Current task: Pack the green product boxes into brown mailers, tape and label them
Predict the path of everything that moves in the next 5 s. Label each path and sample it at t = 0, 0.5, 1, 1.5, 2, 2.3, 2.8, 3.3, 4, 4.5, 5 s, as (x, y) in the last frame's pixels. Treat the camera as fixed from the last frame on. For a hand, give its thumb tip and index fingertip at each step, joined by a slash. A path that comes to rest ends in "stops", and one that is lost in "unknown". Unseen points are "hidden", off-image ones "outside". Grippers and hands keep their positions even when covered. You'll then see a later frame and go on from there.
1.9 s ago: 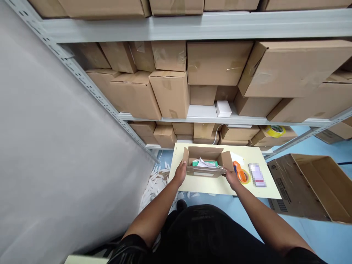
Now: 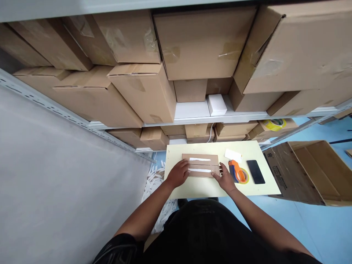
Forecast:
orange and blue tape dispenser: (238, 172) (238, 172) (237, 169) (219, 166) (208, 164) (202, 163) (202, 164) (202, 164) (197, 165) stops
right hand: (213, 172)/(219, 162) (220, 170)/(223, 164) (233, 174)/(236, 175) (224, 171)/(222, 170) (227, 172)/(225, 166) (257, 180)/(256, 175) (233, 173)/(229, 170) (203, 172)/(202, 165) (199, 167)/(203, 166) (193, 163)/(201, 163) (194, 163)/(203, 166)

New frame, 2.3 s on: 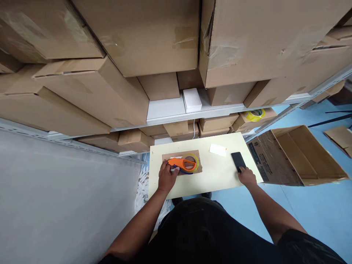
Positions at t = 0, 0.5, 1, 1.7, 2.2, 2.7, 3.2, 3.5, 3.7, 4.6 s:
orange and blue tape dispenser: (183, 164) (182, 165) (180, 166) (173, 169) (170, 169) (172, 170) (177, 168) (175, 168) (175, 168) (186, 163)
left hand: (176, 168)/(174, 169) (176, 168)/(174, 166) (172, 167)/(172, 167) (163, 165)/(165, 168) (163, 166)/(166, 168) (165, 166)/(165, 168) (156, 168)/(156, 171) (165, 169)/(165, 170) (164, 171)/(164, 166) (173, 179)/(170, 158)
right hand: (240, 172)/(240, 167) (214, 171)/(211, 167) (184, 174)/(183, 166) (178, 169)/(182, 168) (171, 166)/(180, 165) (172, 166)/(182, 168) (177, 164)/(187, 166) (175, 164)/(186, 166) (175, 164)/(185, 165) (183, 160)/(194, 161)

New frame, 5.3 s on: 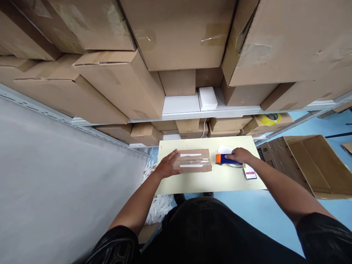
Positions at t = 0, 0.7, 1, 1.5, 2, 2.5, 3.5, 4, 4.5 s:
small brown cardboard mailer box: (193, 161) (191, 161) (192, 161) (192, 162) (192, 162) (193, 160) (193, 160) (193, 160) (186, 154)
orange and blue tape dispenser: (229, 159) (226, 166) (226, 166) (226, 168) (226, 168) (226, 166) (218, 198) (231, 200) (215, 190)
left hand: (181, 173)/(179, 152) (181, 173)/(177, 153) (180, 176)/(170, 160) (181, 174)/(177, 162) (179, 166)/(179, 167) (175, 170)/(176, 166) (214, 183)/(211, 184) (216, 165)/(215, 166) (210, 162)/(210, 161)
right hand: (224, 157)/(233, 160) (227, 165)/(230, 170) (223, 170)/(226, 171) (208, 174)/(208, 163) (206, 160)/(208, 165) (224, 173)/(226, 170) (220, 199)/(223, 210) (233, 193)/(230, 203) (218, 184)/(211, 186)

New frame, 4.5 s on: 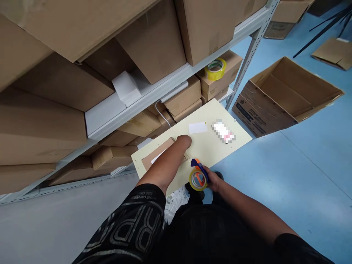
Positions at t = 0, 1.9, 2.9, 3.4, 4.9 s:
small brown cardboard mailer box: (158, 156) (167, 159) (166, 162) (166, 163) hidden
orange and blue tape dispenser: (199, 175) (188, 148) (194, 160) (193, 156) (186, 157)
left hand: (184, 151)/(186, 148) (175, 179)/(163, 162) (180, 183)/(172, 170) (174, 176)/(164, 160) unknown
right hand: (202, 166)/(197, 171) (190, 139)/(186, 146) (195, 152)/(189, 158) (192, 147)/(190, 154) (187, 149)/(184, 156)

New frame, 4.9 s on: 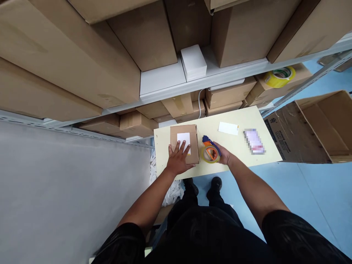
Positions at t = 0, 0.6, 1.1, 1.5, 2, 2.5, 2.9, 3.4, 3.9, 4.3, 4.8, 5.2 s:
small brown cardboard mailer box: hidden (181, 147) (177, 151) (178, 151) (177, 150) (178, 150) (177, 151) (178, 152) (180, 152) (184, 157) (186, 150) (187, 150)
orange and blue tape dispenser: (210, 150) (208, 159) (208, 154) (218, 188) (202, 177) (226, 171) (234, 153) stops
right hand: (213, 143)/(207, 149) (212, 152)/(204, 155) (209, 145)/(206, 152) (217, 176)/(212, 181) (197, 169)/(203, 173) (229, 173)/(230, 179) (230, 158)/(234, 158) (214, 170)/(215, 160) (199, 170)/(198, 160) (205, 173)/(204, 169) (206, 156)/(206, 152) (211, 156)/(211, 153)

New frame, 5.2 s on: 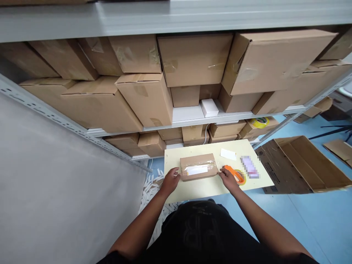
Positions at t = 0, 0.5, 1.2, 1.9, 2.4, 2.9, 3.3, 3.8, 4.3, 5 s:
white label sheet: (228, 154) (228, 154) (228, 154) (229, 151) (235, 149) (239, 154) (241, 155) (255, 159) (235, 148) (204, 149)
left hand: (180, 174)/(180, 168) (218, 157)/(220, 158) (224, 153)/(225, 153) (226, 149)/(226, 150) (237, 143)/(238, 139) (232, 155)/(232, 150) (230, 155)/(232, 150) (232, 156)/(231, 149) (227, 135)/(230, 146) (197, 152)/(196, 159)
right hand: (219, 172)/(219, 171) (226, 175)/(225, 176) (249, 166)/(245, 168) (242, 162)/(239, 163) (239, 147)/(238, 150) (246, 154)/(246, 156) (248, 156)/(249, 158) (261, 159)/(263, 162) (250, 154)/(248, 154) (203, 154)/(201, 157)

